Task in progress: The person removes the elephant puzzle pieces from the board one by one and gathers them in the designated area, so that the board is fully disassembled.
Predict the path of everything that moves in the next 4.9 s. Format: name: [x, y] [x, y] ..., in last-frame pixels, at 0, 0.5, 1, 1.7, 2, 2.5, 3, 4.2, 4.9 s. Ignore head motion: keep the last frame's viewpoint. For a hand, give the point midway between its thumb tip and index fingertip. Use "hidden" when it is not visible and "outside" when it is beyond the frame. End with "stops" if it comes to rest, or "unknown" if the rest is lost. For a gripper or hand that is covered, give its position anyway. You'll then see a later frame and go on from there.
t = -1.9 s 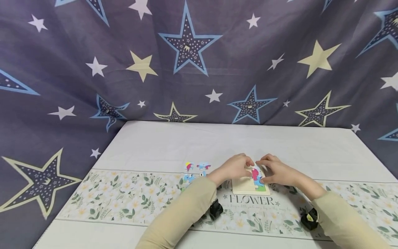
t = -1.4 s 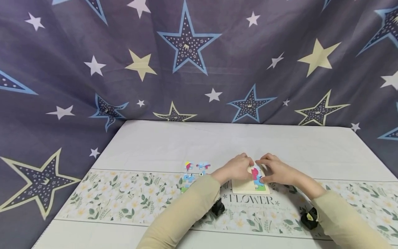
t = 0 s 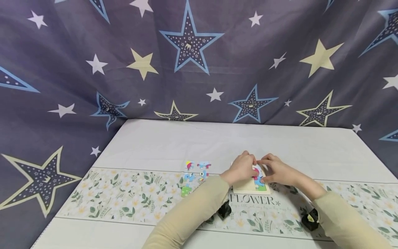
pink and pale blue corner puzzle piece: [257, 169] [257, 168] [257, 168] [257, 169] [257, 168] [252, 166] [241, 162] [223, 161] [219, 162]
left hand: [252, 169] [253, 169] [252, 169] [250, 164] [251, 163] [247, 160] [238, 156] [220, 155] [217, 157]

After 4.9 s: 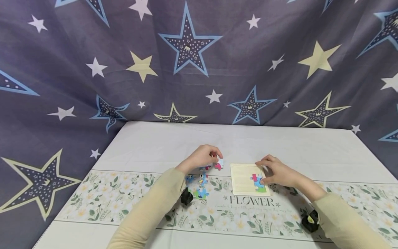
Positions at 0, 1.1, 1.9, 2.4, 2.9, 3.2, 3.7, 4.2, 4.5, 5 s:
left hand: [216, 158] [216, 159] [217, 161] [216, 161] [215, 161] [218, 160] [229, 162] [244, 169] [249, 173] [252, 175]

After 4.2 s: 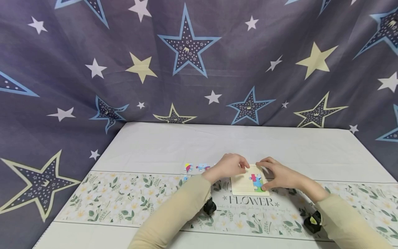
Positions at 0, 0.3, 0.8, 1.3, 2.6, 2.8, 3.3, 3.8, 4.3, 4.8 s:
pink and blue edge puzzle piece: [256, 178] [256, 178] [256, 178] [256, 178] [256, 178] [256, 177] [253, 177] [246, 174] [237, 173] [227, 173]
left hand: [243, 169] [248, 173] [251, 175] [252, 176] [253, 173] [253, 173] [250, 171] [241, 168] [232, 167] [224, 168]

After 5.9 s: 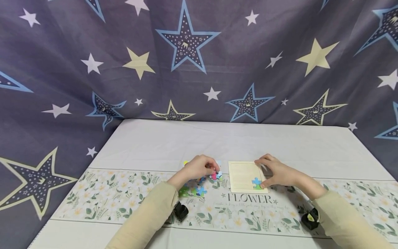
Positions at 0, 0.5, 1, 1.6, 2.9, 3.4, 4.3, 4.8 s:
left hand: [213, 171] [212, 173] [212, 172] [222, 170] [251, 180] [251, 178] [252, 177] [248, 174]

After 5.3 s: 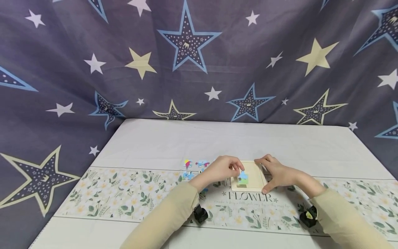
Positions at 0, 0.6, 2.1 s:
blue and green corner puzzle piece: [243, 178] [229, 179] [217, 188]
left hand: [237, 171] [224, 173] [212, 182]

